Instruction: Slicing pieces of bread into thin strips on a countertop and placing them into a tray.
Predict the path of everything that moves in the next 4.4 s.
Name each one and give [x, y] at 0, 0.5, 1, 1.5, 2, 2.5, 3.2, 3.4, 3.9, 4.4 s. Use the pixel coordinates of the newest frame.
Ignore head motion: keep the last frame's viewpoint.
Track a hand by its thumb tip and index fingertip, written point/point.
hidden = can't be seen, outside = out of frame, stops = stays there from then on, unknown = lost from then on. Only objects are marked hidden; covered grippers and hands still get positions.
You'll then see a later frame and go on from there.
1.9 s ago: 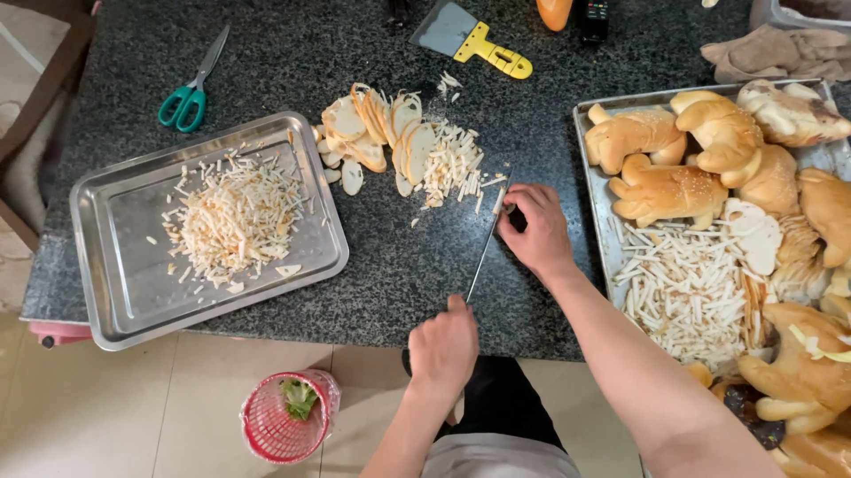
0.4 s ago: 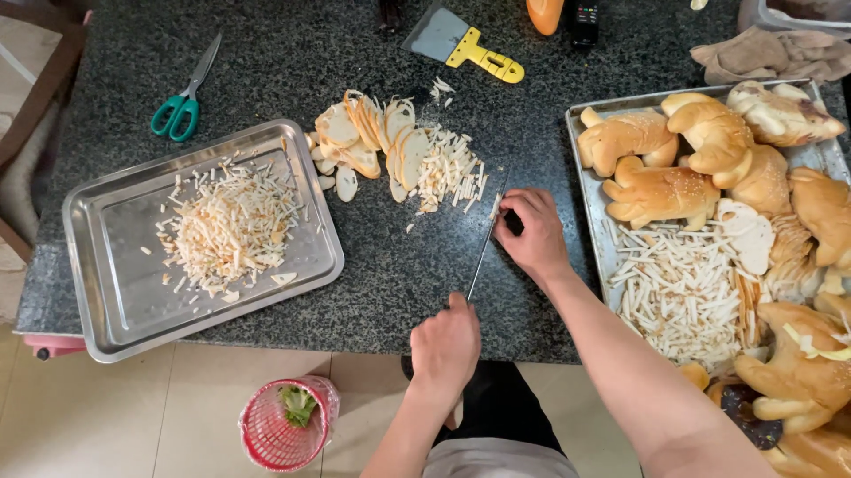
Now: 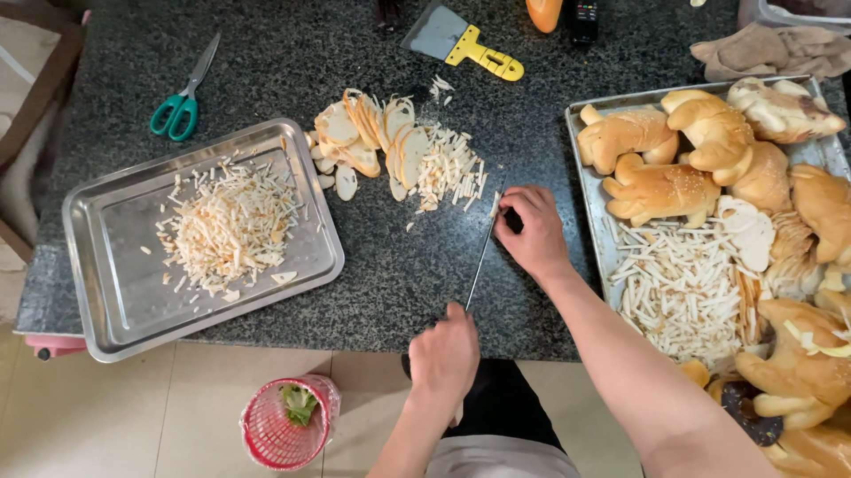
left hand: [467, 319]/[452, 327] [451, 329]/[437, 337] [460, 330]/[445, 333] [458, 329]/[442, 333] [450, 341]/[435, 347] [452, 317]/[438, 323] [467, 313]/[452, 320] [459, 328]/[446, 334] stops

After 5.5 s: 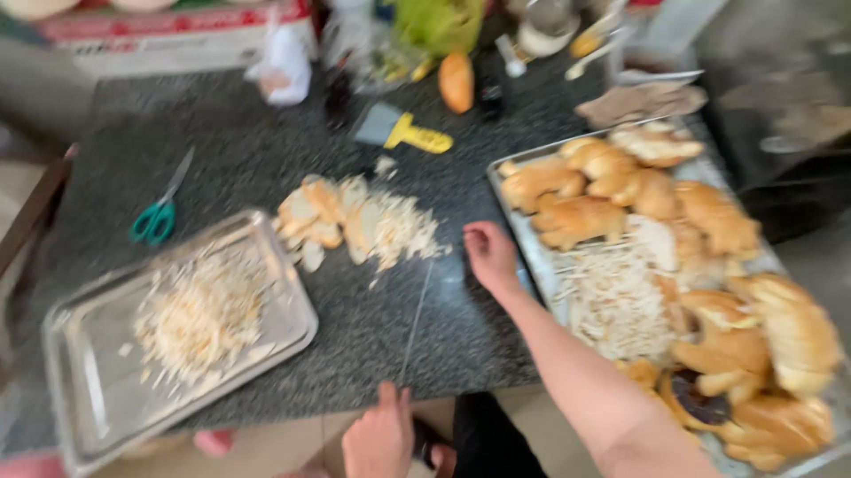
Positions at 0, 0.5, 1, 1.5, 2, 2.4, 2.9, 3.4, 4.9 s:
long knife with black handle: [410, 352] [396, 344] [383, 336] [394, 380] [368, 258] [385, 289] [356, 314] [337, 336] [341, 338]
small stack of bread slices: [360, 228] [360, 228] [360, 228] [360, 228] [360, 228] [360, 228] [360, 228] [355, 209] [327, 186]
right hand: [469, 238]/[467, 231] [593, 193]/[598, 194] [647, 284]/[631, 289] [521, 321]/[513, 315] [467, 337]/[478, 320] [462, 298]/[462, 299] [373, 214]/[367, 197] [373, 227]/[349, 209] [348, 194]/[330, 176]

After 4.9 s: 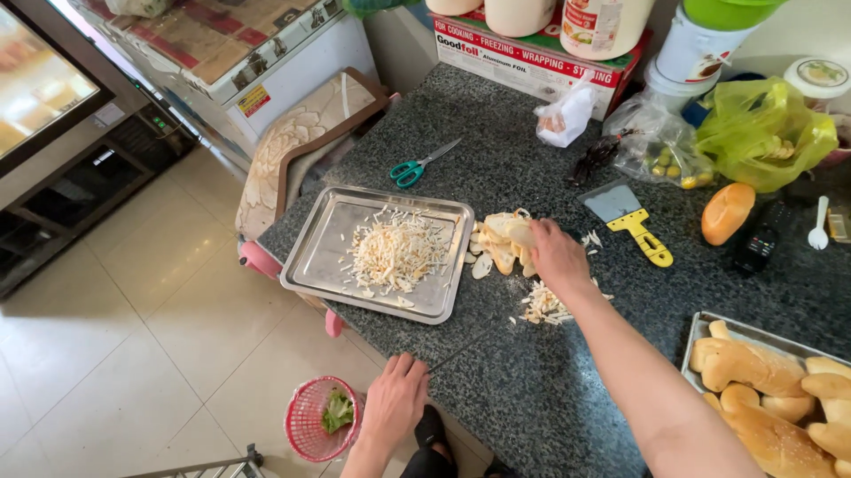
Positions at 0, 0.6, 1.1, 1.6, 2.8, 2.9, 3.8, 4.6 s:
long knife with black handle: [449, 358] [487, 360] [497, 366] [488, 379] [524, 388] [510, 398] [507, 400] [518, 395]
small stack of bread slices: [524, 234] [601, 268] [579, 384] [567, 365] [573, 354] stops
left hand: [424, 381]/[425, 373] [451, 386]/[452, 377] [464, 405]/[459, 390] [457, 410]/[450, 395] [499, 414]/[491, 407] [477, 421]/[465, 420] [478, 423]/[465, 419] [489, 420]/[476, 416]
right hand: [538, 248]/[533, 224] [607, 276]/[619, 257] [589, 387]/[604, 365] [559, 366]/[574, 354] [567, 356]/[572, 350] [570, 361]/[575, 352] stops

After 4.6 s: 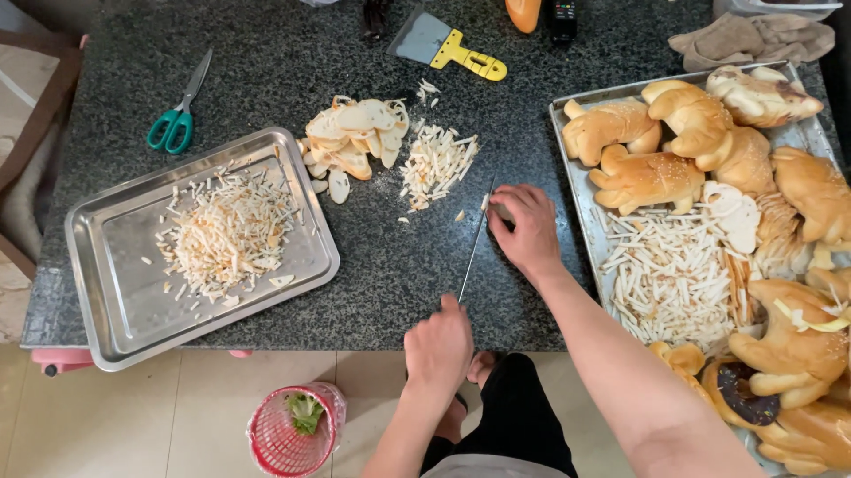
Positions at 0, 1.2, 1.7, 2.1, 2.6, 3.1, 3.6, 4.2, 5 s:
long knife with black handle: [468, 272] [465, 286] [470, 268] [468, 278] [461, 288] [466, 282] [464, 289] [449, 287] [466, 276]
left hand: [459, 311]/[445, 316] [454, 325]/[442, 327] [461, 307]/[450, 306] [453, 327]/[444, 321] [453, 327]/[439, 331] [456, 320]/[444, 325] [453, 328]/[442, 333] [442, 327]/[429, 330] [456, 316]/[444, 321]

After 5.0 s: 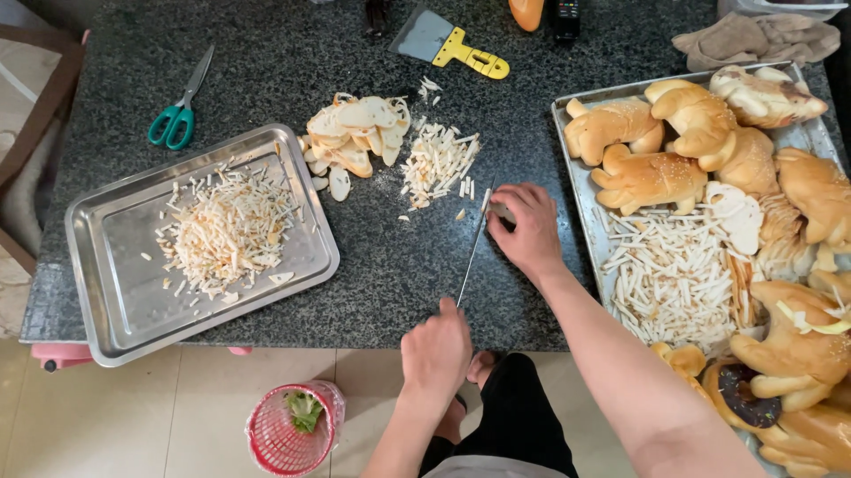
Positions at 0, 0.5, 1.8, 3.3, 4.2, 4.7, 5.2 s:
long knife with black handle: [467, 275] [471, 273] [469, 277] [466, 283] [463, 299] [458, 310] [468, 282]
left hand: [456, 315]/[444, 320] [463, 311]/[450, 319] [459, 319]/[447, 325] [455, 321]/[442, 325] [453, 340]/[440, 343] [447, 357]/[434, 357] [458, 317]/[444, 325]

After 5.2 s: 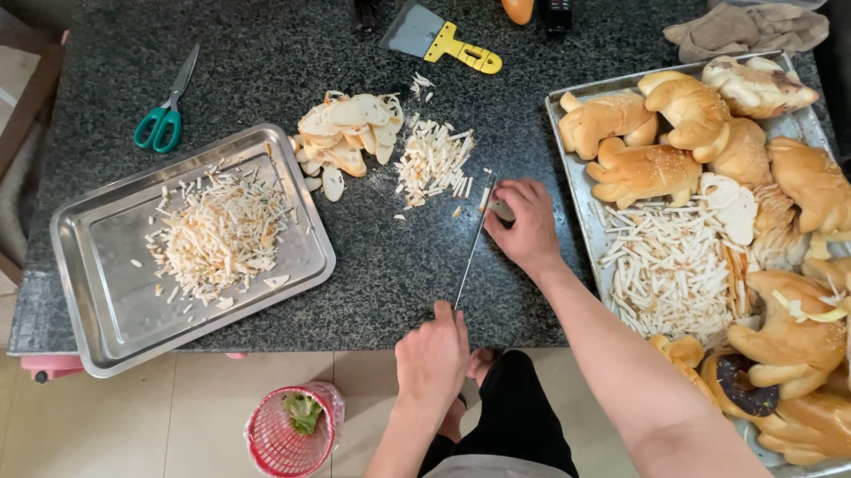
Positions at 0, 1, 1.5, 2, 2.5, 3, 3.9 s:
long knife with black handle: [464, 280] [459, 297] [453, 309] [467, 282] [471, 270] [465, 293] [470, 283]
left hand: [455, 316]/[441, 324] [452, 336]/[438, 341] [446, 352]/[432, 355] [458, 322]/[444, 325] [463, 311]/[455, 313] [459, 334]/[445, 340] [463, 325]/[450, 332]

